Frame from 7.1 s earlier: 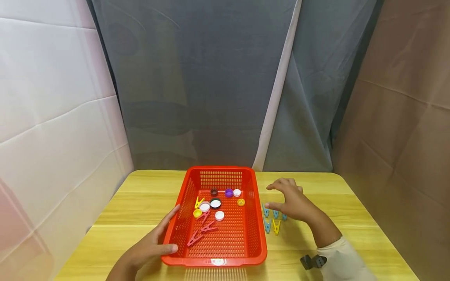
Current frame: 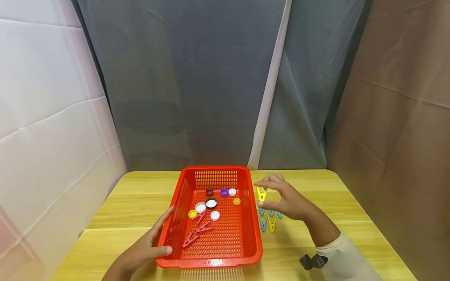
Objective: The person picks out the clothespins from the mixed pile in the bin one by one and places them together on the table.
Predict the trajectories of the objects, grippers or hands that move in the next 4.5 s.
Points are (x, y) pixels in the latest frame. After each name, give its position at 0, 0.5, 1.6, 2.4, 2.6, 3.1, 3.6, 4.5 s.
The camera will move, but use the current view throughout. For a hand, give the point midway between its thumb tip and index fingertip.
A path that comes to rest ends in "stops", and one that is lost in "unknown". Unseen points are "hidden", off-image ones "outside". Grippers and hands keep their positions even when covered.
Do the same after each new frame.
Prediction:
yellow clothespin: (262, 194) (279, 209) (282, 224) (282, 225) stops
right hand: (246, 195) (263, 208) (267, 222) (266, 222) (266, 223) (265, 223) (266, 223) (266, 211)

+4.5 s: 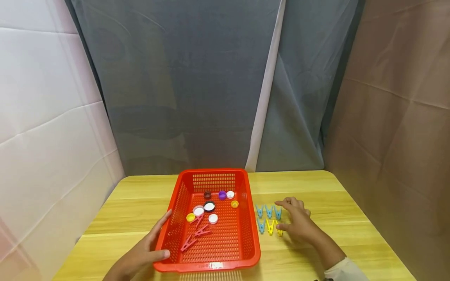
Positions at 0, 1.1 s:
right hand: (264, 213) (209, 211)

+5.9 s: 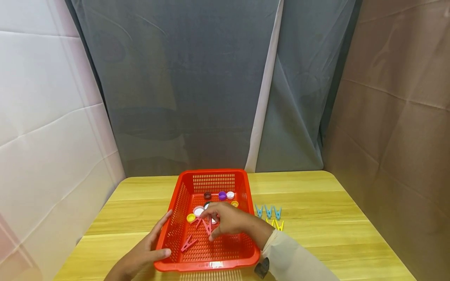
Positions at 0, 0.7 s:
right hand: (195, 228) (200, 221)

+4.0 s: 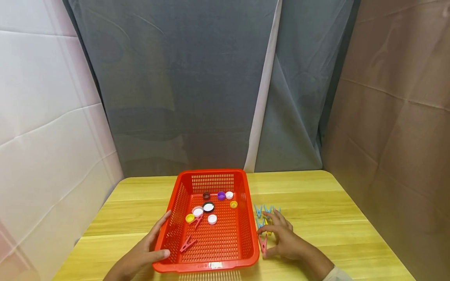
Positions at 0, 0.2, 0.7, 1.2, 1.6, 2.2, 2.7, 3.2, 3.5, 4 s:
right hand: (249, 244) (249, 245) (249, 245) (248, 243) (249, 237) (253, 223) (252, 208) (235, 205) (222, 201) (202, 188)

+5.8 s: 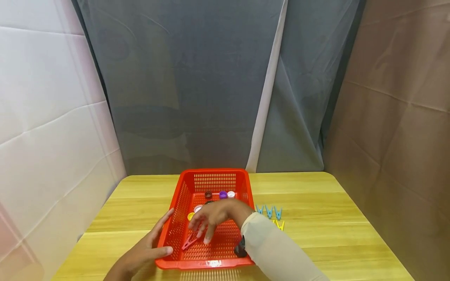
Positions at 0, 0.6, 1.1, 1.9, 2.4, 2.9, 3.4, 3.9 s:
pink clothespin: (189, 243) (189, 243) (190, 242) (193, 245) (193, 246) (192, 247) (192, 244) (194, 227)
right hand: (188, 234) (190, 239) (190, 239) (189, 235) (190, 237) (189, 240) (188, 239) (185, 224)

